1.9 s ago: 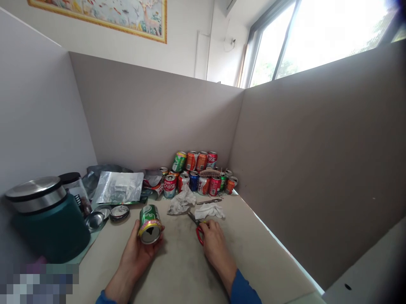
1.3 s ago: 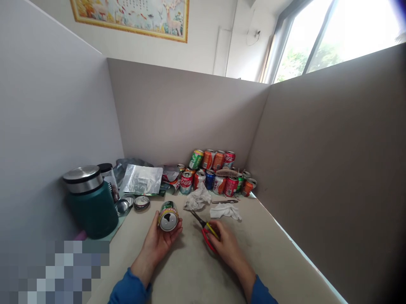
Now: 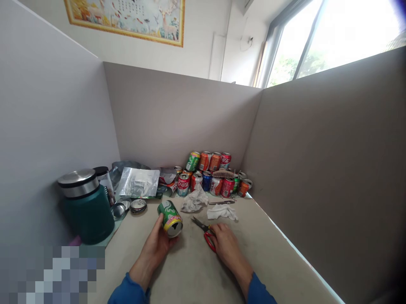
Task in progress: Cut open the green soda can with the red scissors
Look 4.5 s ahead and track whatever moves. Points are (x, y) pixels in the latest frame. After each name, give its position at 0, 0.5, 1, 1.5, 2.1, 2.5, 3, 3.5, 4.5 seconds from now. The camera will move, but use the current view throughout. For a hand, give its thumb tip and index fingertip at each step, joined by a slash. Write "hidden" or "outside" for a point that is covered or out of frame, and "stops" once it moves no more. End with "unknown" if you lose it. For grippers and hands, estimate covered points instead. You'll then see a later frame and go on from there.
green soda can: (170, 218) (169, 217) (169, 219) (179, 209) (174, 212) (173, 213) (174, 213) (180, 216) (174, 212)
red and yellow scissors: (207, 231) (216, 215) (211, 226) (207, 231) (204, 229) (204, 230) (190, 246) (195, 241) (194, 241)
left hand: (167, 215)/(174, 215) (166, 214)/(173, 213) (167, 216)/(172, 214) (172, 204)/(183, 205) (167, 207)/(178, 208) (166, 206)/(178, 209) (168, 207)/(180, 211) (178, 208)/(187, 215) (174, 209)/(179, 209)
right hand: (213, 235)/(208, 233) (218, 211)/(212, 214) (217, 216)/(201, 217) (205, 227)/(201, 217) (200, 230)/(202, 218) (199, 226)/(199, 225) (187, 242)/(182, 252) (189, 235)/(188, 245) (189, 234)/(187, 246)

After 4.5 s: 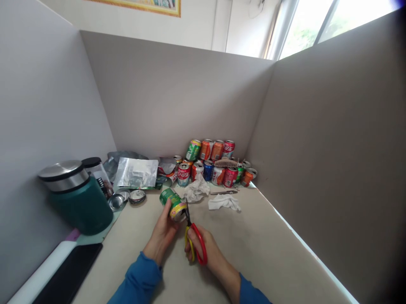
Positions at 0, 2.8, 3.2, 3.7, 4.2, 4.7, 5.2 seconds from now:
green soda can: (173, 203) (177, 214) (180, 216) (180, 215) (178, 213) (178, 214) (181, 218)
red and yellow scissors: (193, 235) (212, 220) stops
left hand: (173, 200)/(178, 200) (172, 208)/(182, 209) (177, 212)/(186, 210) (176, 211)/(185, 210) (174, 209)/(182, 208) (174, 213)/(181, 204) (178, 215)/(185, 208)
right hand: (189, 227)/(187, 237) (210, 208)/(208, 209) (163, 176)/(166, 172) (165, 178)/(167, 173) (169, 173)/(169, 172) (200, 176)/(199, 174) (182, 172)/(181, 175)

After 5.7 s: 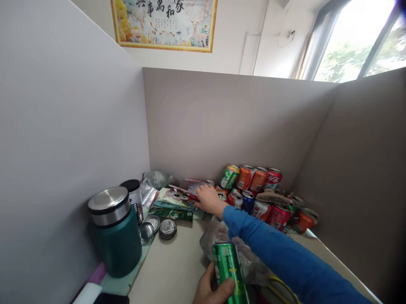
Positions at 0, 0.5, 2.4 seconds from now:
right hand: (195, 205)/(199, 195) (198, 200)/(198, 197) (185, 227)/(187, 222)

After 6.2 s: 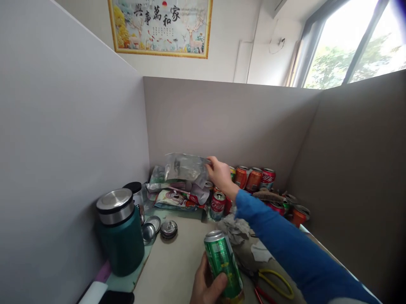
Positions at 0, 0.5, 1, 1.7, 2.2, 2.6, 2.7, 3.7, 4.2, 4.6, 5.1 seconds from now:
green soda can: (223, 266) (218, 262) (213, 258) (213, 261) (213, 263) (216, 259) (219, 258) (212, 257) (207, 255) (204, 253) (200, 251)
red and yellow scissors: (266, 283) (266, 283) (266, 283) hidden hidden (263, 298) (265, 298) (255, 283) (250, 276) stops
shiny clear plastic bag: (184, 170) (166, 179) stops
right hand: (208, 165)/(207, 160) (186, 173)/(186, 164) (210, 198)/(205, 198) unknown

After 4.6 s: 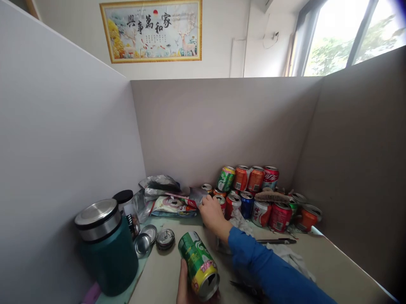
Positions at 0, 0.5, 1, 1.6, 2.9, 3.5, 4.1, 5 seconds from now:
green soda can: (201, 266) (197, 264) (198, 263) (203, 250) (200, 256) (210, 258) (212, 263) (210, 264)
red and yellow scissors: (249, 292) (249, 292) outside outside outside outside outside outside
right hand: (201, 210)/(200, 213) (195, 199)/(195, 201) outside/(266, 298) outside/(285, 285) outside/(240, 298) outside outside outside

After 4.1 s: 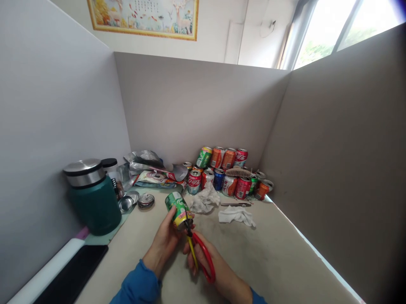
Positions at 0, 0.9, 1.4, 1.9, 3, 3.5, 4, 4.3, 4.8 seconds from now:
left hand: (177, 206)/(187, 208) (174, 205)/(185, 209) (172, 204)/(186, 210) (173, 205)/(186, 211) (177, 204)/(184, 210) (181, 207)/(191, 217) (179, 206)/(187, 213) (178, 205)/(185, 211) (176, 205)/(176, 202)
right hand: (193, 242)/(182, 234) (188, 244)/(182, 256) (192, 246)/(176, 254) (193, 243)/(179, 253) (189, 251)/(179, 252) (188, 246)/(181, 253) (188, 247)/(184, 257) (188, 247)/(187, 263) (186, 247)/(185, 264)

